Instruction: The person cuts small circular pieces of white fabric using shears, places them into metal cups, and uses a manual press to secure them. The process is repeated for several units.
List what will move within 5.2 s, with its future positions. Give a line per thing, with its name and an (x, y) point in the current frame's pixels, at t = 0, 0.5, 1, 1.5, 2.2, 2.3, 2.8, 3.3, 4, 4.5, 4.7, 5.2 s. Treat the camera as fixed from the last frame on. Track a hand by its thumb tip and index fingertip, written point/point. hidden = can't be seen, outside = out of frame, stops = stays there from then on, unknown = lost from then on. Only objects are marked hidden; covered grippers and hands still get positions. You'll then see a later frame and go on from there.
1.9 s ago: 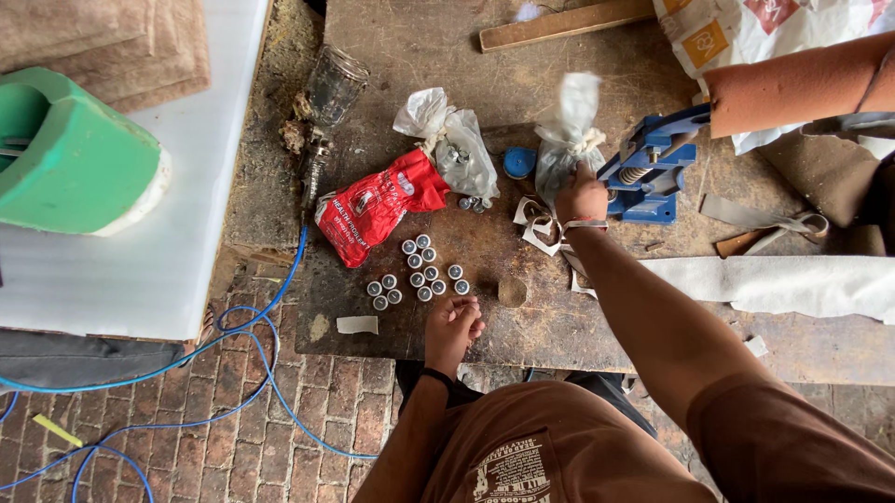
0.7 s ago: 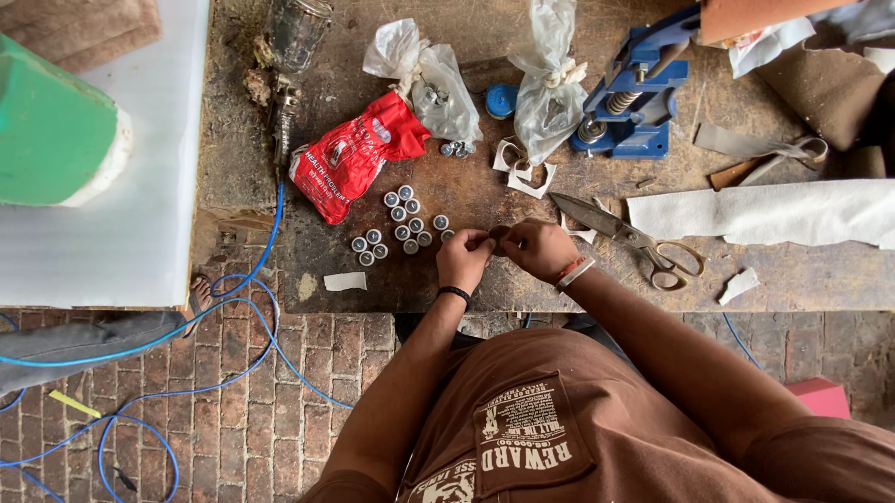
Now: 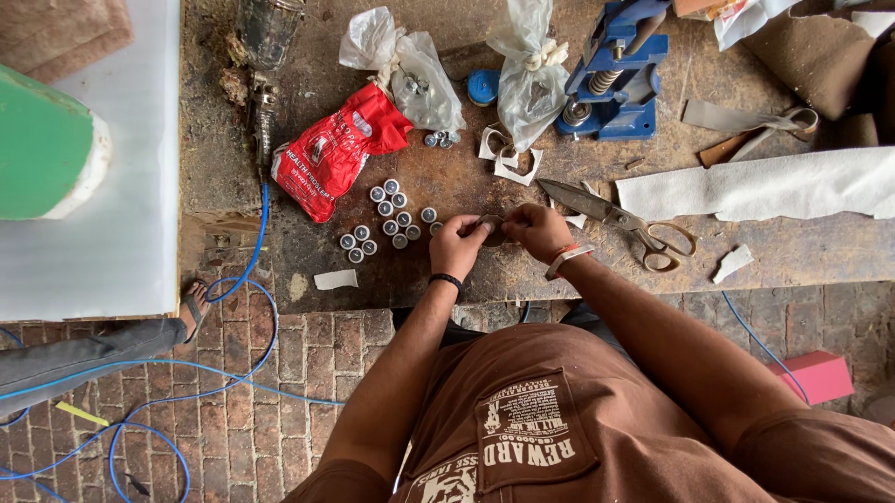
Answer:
left hand: (486, 226)/(477, 221) (490, 230)/(483, 222) (488, 234)/(482, 230) (487, 233)/(479, 228) (487, 236)/(487, 227) (487, 236)/(487, 227) (488, 238)/(488, 227) (487, 242)/(483, 233) (477, 240)/(480, 232) (486, 240)/(480, 234) (489, 242)/(481, 245) (492, 246)/(486, 239)
right hand: (506, 228)/(509, 222) (503, 229)/(504, 226) (500, 238)/(505, 234) (496, 237)/(502, 233) (496, 242)/(499, 236) (496, 239)/(499, 221) (497, 241)/(495, 228) (499, 243)/(492, 231) (497, 235)/(500, 227) (500, 237)/(492, 226) stops

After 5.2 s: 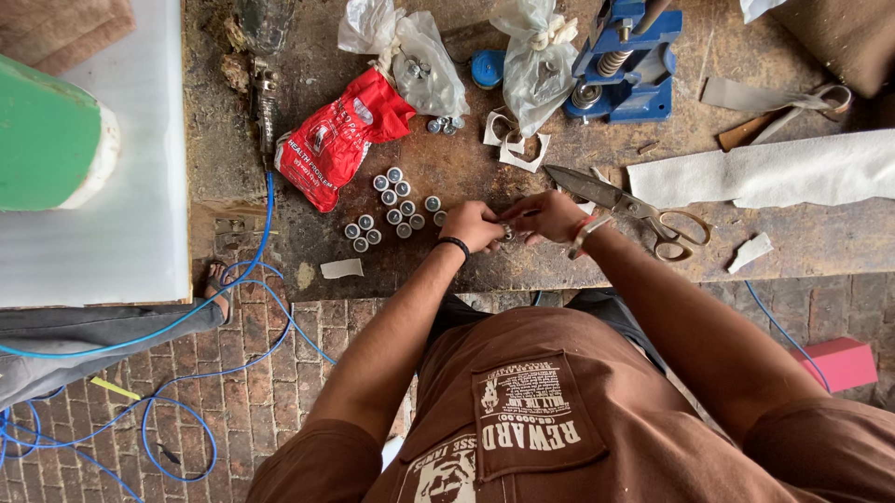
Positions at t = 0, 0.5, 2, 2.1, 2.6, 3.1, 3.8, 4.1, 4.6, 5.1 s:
small metal die cup: (506, 233) (506, 231) (502, 226) (504, 225) (532, 221) (528, 224) (545, 226) (554, 203) (561, 180) (568, 174)
left hand: (501, 231)/(495, 224) (504, 227)/(500, 230) (490, 209)/(488, 210) (471, 168)/(471, 164) (450, 136)/(452, 133) (568, 108)/(569, 103) (527, 205)/(526, 193) (542, 204)/(551, 214) (561, 176)/(580, 167) (565, 166)/(579, 156)
right hand: (511, 228)/(502, 218) (509, 231)/(514, 220) (504, 224)/(492, 216) (505, 223)/(493, 223) (542, 221)/(525, 218) (539, 227)/(520, 224) (549, 226)/(535, 222) (556, 206)/(539, 199) (575, 183)/(560, 174) (592, 184)/(573, 160)

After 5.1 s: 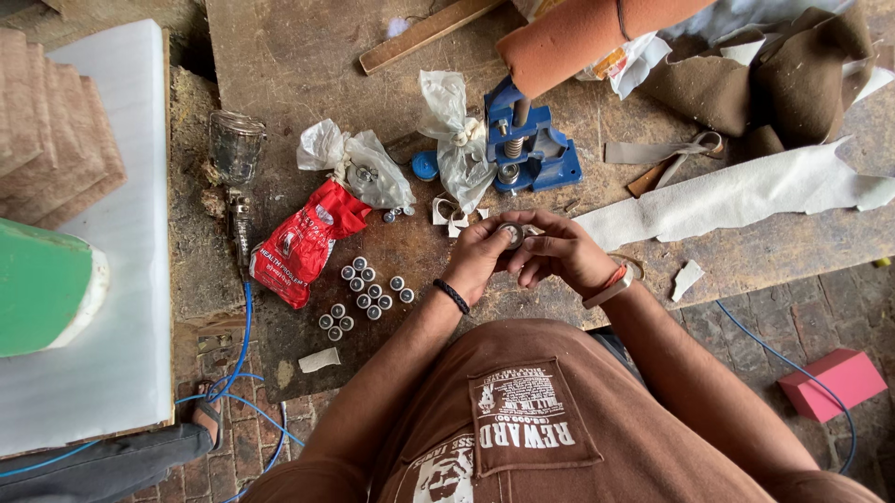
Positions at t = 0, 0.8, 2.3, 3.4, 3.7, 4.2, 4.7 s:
small metal die cup: (510, 235) (499, 178) (498, 174) (485, 207) (470, 239) (466, 264) (436, 296)
left hand: (508, 228)/(519, 218) (510, 185)/(497, 167) (508, 192)/(496, 175) (489, 194)/(486, 194) (460, 238)/(482, 242) (462, 264)/(476, 265) (439, 295)/(449, 304)
right hand: (529, 239)/(510, 222) (647, 25)/outside (587, 80)/(590, 90) (578, 160)/(576, 150) (491, 257)/(491, 226) (474, 273)/(471, 254) (435, 256)/(437, 239)

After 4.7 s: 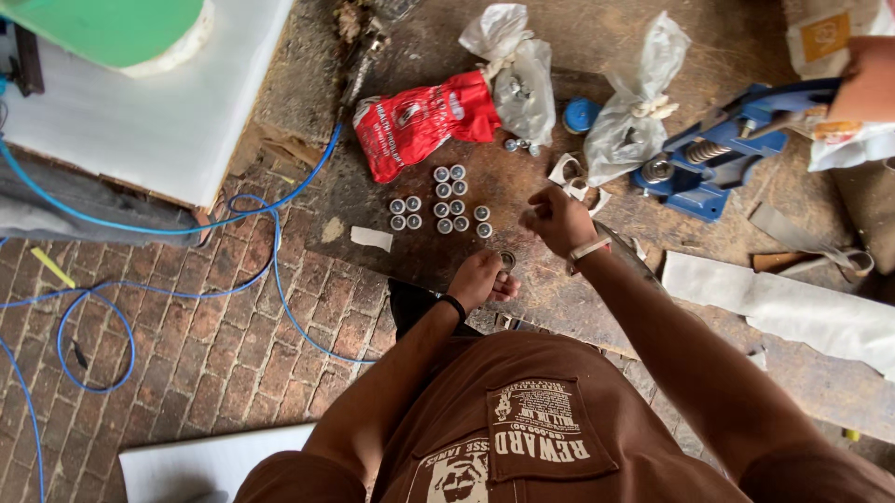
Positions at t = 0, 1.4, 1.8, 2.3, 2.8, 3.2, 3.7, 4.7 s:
large metal shears: (626, 251) (646, 290) (662, 322) (647, 310) (634, 380) (662, 393) (668, 353) (675, 350)
small metal die cup: (506, 260) (557, 270) stops
long white fabric strip: (797, 310) (797, 310) (797, 310) (797, 310) (797, 310) (797, 310) (811, 329) (808, 327)
left hand: (499, 256)/(502, 269) (550, 258)/(555, 236) (496, 260)/(504, 255) (440, 231)/(440, 222) (595, 303)/(593, 297) (651, 292)/(624, 284) (662, 278)/(632, 267) (644, 278)/(631, 262)
right hand: (521, 220)/(531, 206) (656, 338)/(664, 316) (670, 338)/(693, 340) (629, 349)/(647, 343) (619, 414)/(618, 428) (649, 409)/(633, 427) (652, 375)/(645, 393) (654, 371)/(651, 395)

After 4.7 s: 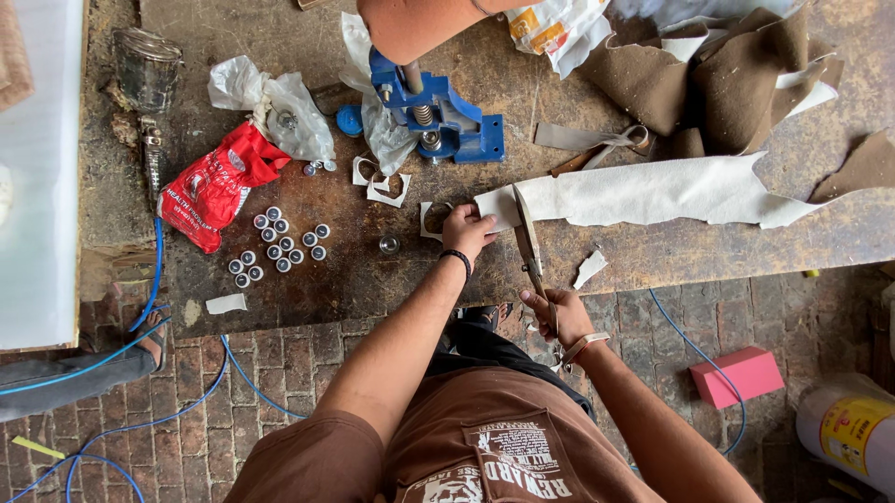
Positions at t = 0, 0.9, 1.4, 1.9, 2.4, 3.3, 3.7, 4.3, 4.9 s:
large metal shears: (533, 265) (524, 246) (498, 251) (489, 274) (503, 324) (562, 311) (553, 307) (543, 321) (535, 318)
small white fabric square: hidden hidden (442, 236) (435, 306) (469, 230) (523, 239) (517, 246) (497, 237) (478, 229)
left hand: (493, 217)/(482, 207) (481, 231)/(476, 218) (441, 252)/(443, 244) (429, 314)/(441, 305) (467, 232)/(465, 223) (534, 242)/(529, 230) (529, 250)/(526, 239) (507, 244)/(506, 236) (481, 242)/(483, 237)
right hand: (523, 292)/(536, 314) (513, 275)/(523, 294) (483, 291)/(488, 302) (457, 319)/(462, 322) (485, 390)/(490, 367) (548, 365)/(550, 364) (535, 358)/(538, 362) (529, 384)/(535, 370) (518, 369)/(529, 373)

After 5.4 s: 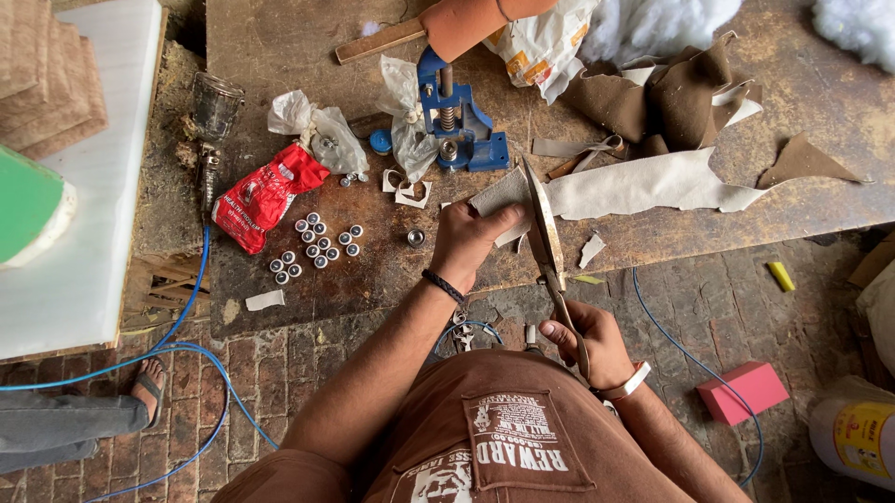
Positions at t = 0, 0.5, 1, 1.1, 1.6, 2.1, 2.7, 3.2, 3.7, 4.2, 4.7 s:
large metal shears: (551, 279) (552, 272) (550, 281) (548, 280) (536, 265) (530, 259) (527, 248) (535, 259) (529, 249) (530, 255) (524, 250)
small white fabric square: (503, 204) (508, 200) (497, 197) (494, 193) (486, 193) (480, 194) (485, 191) (470, 182) (478, 182) (462, 174) (468, 185)
left hand: (518, 209)/(505, 220) (515, 210)/(512, 206) (503, 203)/(504, 198) (501, 200)/(497, 195) (492, 202)/(490, 194) (488, 201)/(484, 195) (486, 200)/(488, 197) (472, 187)/(475, 187) (480, 191)/(481, 185) (459, 177)/(462, 183) (470, 187)/(468, 195)
right hand: (543, 326)/(552, 332) (546, 324)/(550, 328) (542, 327)/(551, 336) (541, 327)/(550, 336) (535, 320)/(539, 322) (528, 309)/(534, 313) (523, 302)/(527, 302) (532, 309)/(547, 316) (531, 305)/(539, 307) stops

